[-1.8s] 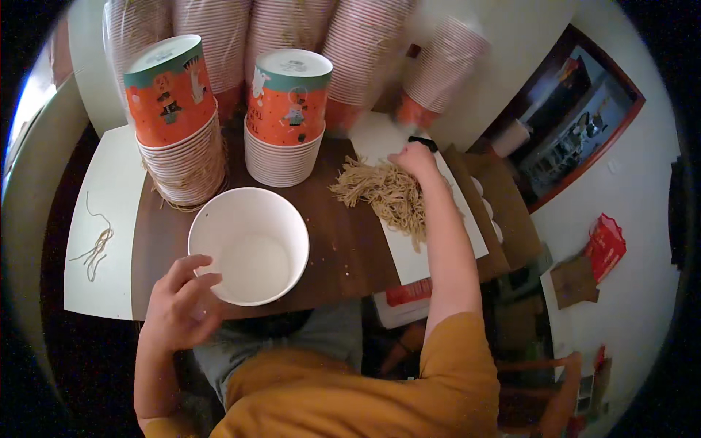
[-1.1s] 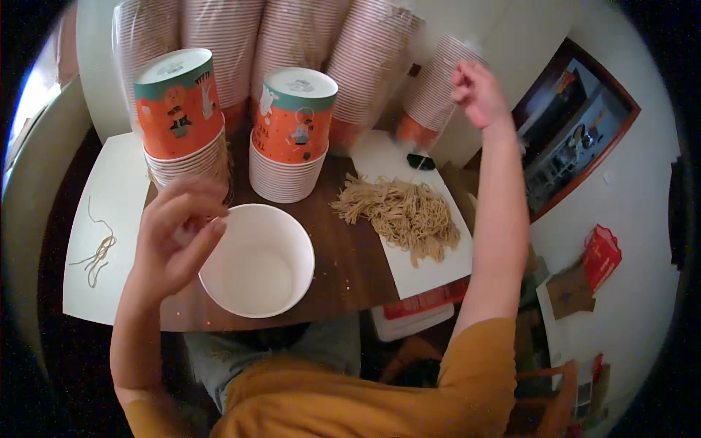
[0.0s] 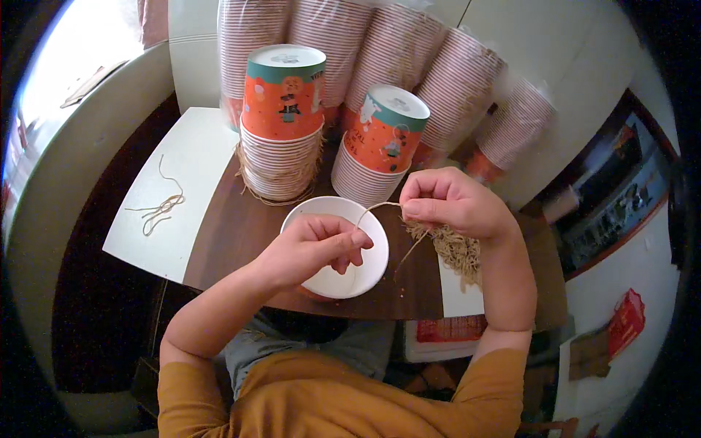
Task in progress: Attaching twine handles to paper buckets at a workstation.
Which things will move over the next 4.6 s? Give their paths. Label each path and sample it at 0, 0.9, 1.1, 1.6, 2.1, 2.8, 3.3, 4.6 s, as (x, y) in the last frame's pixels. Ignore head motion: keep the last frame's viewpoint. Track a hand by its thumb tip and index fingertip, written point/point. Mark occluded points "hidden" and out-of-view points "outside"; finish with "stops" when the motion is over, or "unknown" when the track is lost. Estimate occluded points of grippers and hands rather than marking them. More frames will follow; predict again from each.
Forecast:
piece of jute twine: (388, 204) (371, 228) (371, 232) (356, 241) (335, 240) (333, 254) (400, 246) (320, 270)
left hand: (361, 234)/(370, 248) (364, 259)/(365, 239) (359, 258)/(356, 259) (340, 248)/(332, 250) (318, 253)/(322, 239) (292, 278)/(302, 260) (294, 269)/(302, 253) (293, 248)/(298, 250)
right hand: (406, 210)/(408, 216) (385, 218)/(384, 226) (390, 220)/(389, 227) (354, 253)/(332, 218) (350, 235)/(350, 230) (338, 253)/(341, 255) (322, 259)/(324, 264) (337, 271)/(339, 267)

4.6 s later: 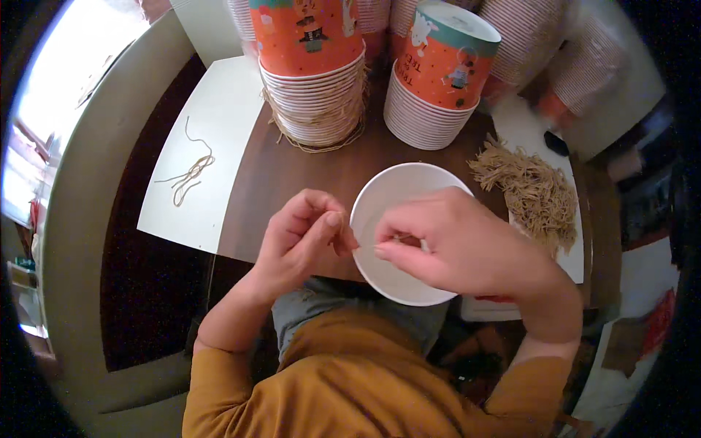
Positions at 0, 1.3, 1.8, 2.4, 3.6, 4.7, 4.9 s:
orange paper bucket with white interior: (412, 233) (423, 237) (386, 186) (350, 168) (315, 167) (307, 172) (307, 171)
piece of jute twine: (367, 245) (370, 275) (363, 253) (331, 229) (315, 228) stops
left hand: (333, 215)/(339, 217) (358, 270)/(362, 265) (354, 257)/(352, 249) (328, 242)/(326, 236) (318, 243)/(313, 236) stops
right hand: (388, 251)/(391, 244) (381, 296)/(384, 292) (378, 270)/(383, 264) (350, 246)/(345, 232) (334, 232)/(323, 232) stops

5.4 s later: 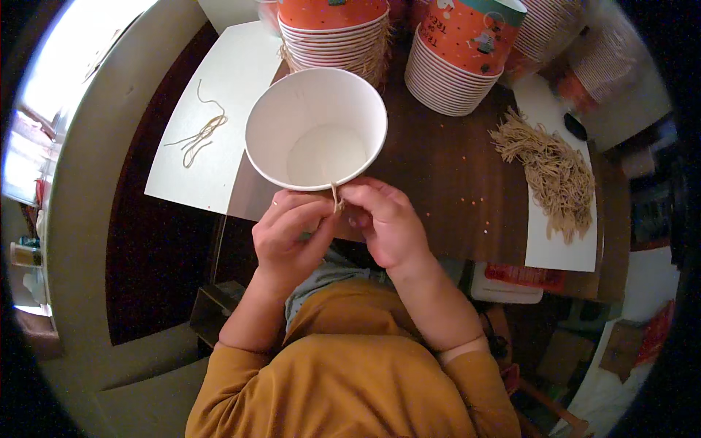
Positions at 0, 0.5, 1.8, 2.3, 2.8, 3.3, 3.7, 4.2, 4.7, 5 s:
orange paper bucket with white interior: (317, 129) (323, 116) (364, 209) (352, 280) (434, 174) (434, 180) stops
piece of jute twine: (335, 195) (328, 186) (424, 209) (324, 225) (355, 170) (374, 162) (384, 158) (398, 201) (395, 217) (387, 208)
left hand: (327, 213)/(325, 207) (321, 215)/(321, 210) (217, 113)/(234, 112) (212, 11)/outside (249, 59)/(305, 61) (238, 77)/(319, 54) (292, 123)/(322, 107) (387, 233)/(393, 194) (374, 228)/(376, 219) (365, 217)/(370, 206)
right hand: (347, 186)/(338, 184) (351, 178)/(342, 178) (460, 206)/(454, 198) (371, 222)/(348, 154) (474, 149)/(474, 128) (304, 159)/(306, 100) (387, 159)/(389, 159) (410, 182)/(401, 186) (408, 220)/(402, 210) (407, 203)/(403, 197)

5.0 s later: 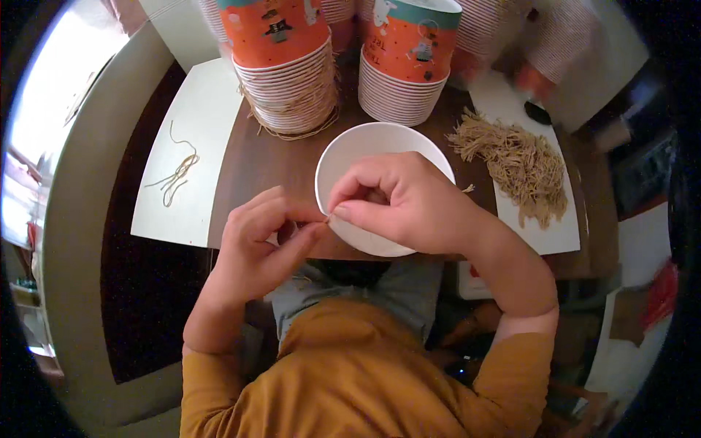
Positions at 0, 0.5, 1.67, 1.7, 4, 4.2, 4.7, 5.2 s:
orange paper bucket with white interior: (384, 189) (384, 189) (363, 182) (363, 183) (317, 195) (320, 197) (333, 204) (327, 200)
piece of jute twine: (330, 218) (369, 196) (394, 185) (393, 186) (328, 205) (335, 200) (313, 230) (329, 222)
left hand: (313, 229)/(316, 218) (305, 217)/(322, 202) (331, 164)/(340, 152) (329, 166)/(339, 154) (267, 233)/(261, 219) (276, 221)/(276, 209) (278, 209)/(280, 203) (276, 204)/(279, 193)
right hand: (344, 210)/(341, 206) (363, 202)/(364, 203) (383, 171)/(386, 174) (384, 172)/(387, 175) (363, 263)/(356, 248) (352, 271)/(346, 259) (321, 291)/(317, 284) (339, 282)/(331, 273)

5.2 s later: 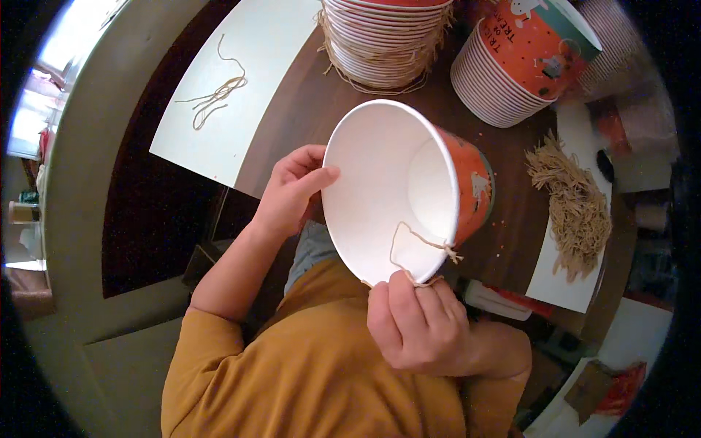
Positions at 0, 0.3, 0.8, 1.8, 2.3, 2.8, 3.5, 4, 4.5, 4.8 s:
orange paper bucket with white interior: (403, 193) (409, 190) (460, 195) (475, 189) (477, 188) (470, 187) (482, 197) stops
piece of jute twine: (401, 224) (420, 217) (550, 208) (504, 195) (498, 193) (512, 184) (396, 199) (402, 167) (420, 199) (423, 193)
left hand: (333, 169)/(340, 155) (329, 166)/(341, 155) (364, 200)/(363, 167) (361, 190)/(360, 160) (364, 190)/(363, 160) (373, 204)/(378, 180) (340, 177)/(346, 182) (385, 183)/(399, 189) (396, 192)/(412, 202) (404, 197)/(421, 207)
right hand: (389, 296)/(387, 287) (417, 293)/(418, 280) (434, 226)/(438, 220) (400, 181)/(402, 187) (399, 183)/(400, 187) (396, 186)/(399, 191) (435, 212)/(437, 206) (383, 200)/(401, 181) (423, 237)/(436, 209) (432, 230)/(438, 217)

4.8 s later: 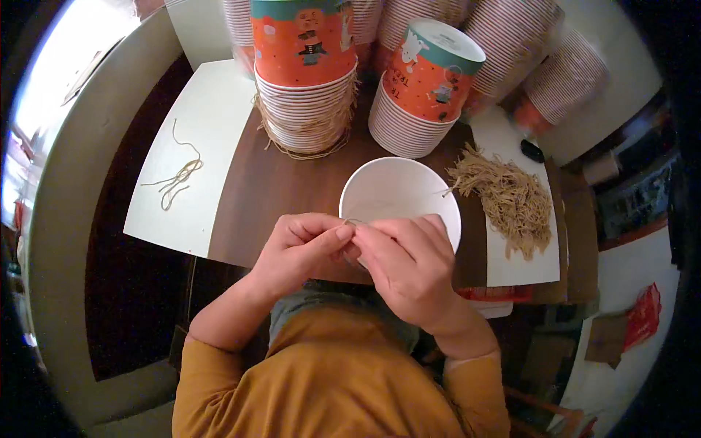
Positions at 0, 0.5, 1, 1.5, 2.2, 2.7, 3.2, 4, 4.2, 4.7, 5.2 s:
orange paper bucket with white interior: (400, 210) (400, 199) (368, 187) (336, 177) (317, 175) (324, 168) (322, 172) (298, 166) (299, 162) (308, 160) (315, 161)
piece of jute twine: (354, 222) (370, 241) (350, 234) (332, 234) (324, 234) (319, 226) (327, 228) (304, 222) (299, 220) (316, 217) (327, 219)
left hand: (342, 230)/(358, 235) (354, 268)/(359, 255) (332, 245)/(331, 239) (326, 240)/(325, 235) (317, 245)/(315, 238) (310, 236)/(311, 230) (318, 237)/(317, 233) (296, 233)/(294, 228) (294, 231)/(292, 224) (310, 232)/(307, 227) (326, 234)/(317, 224)
right hand: (367, 247)/(366, 234) (379, 272)/(384, 262) (353, 258)/(360, 249) (341, 249)/(337, 239) (333, 238)/(324, 235) (335, 245)/(334, 236) (345, 236)/(340, 238) (308, 232)/(302, 227) (308, 232)/(303, 225) (326, 226)/(318, 225) (338, 228)/(329, 225)

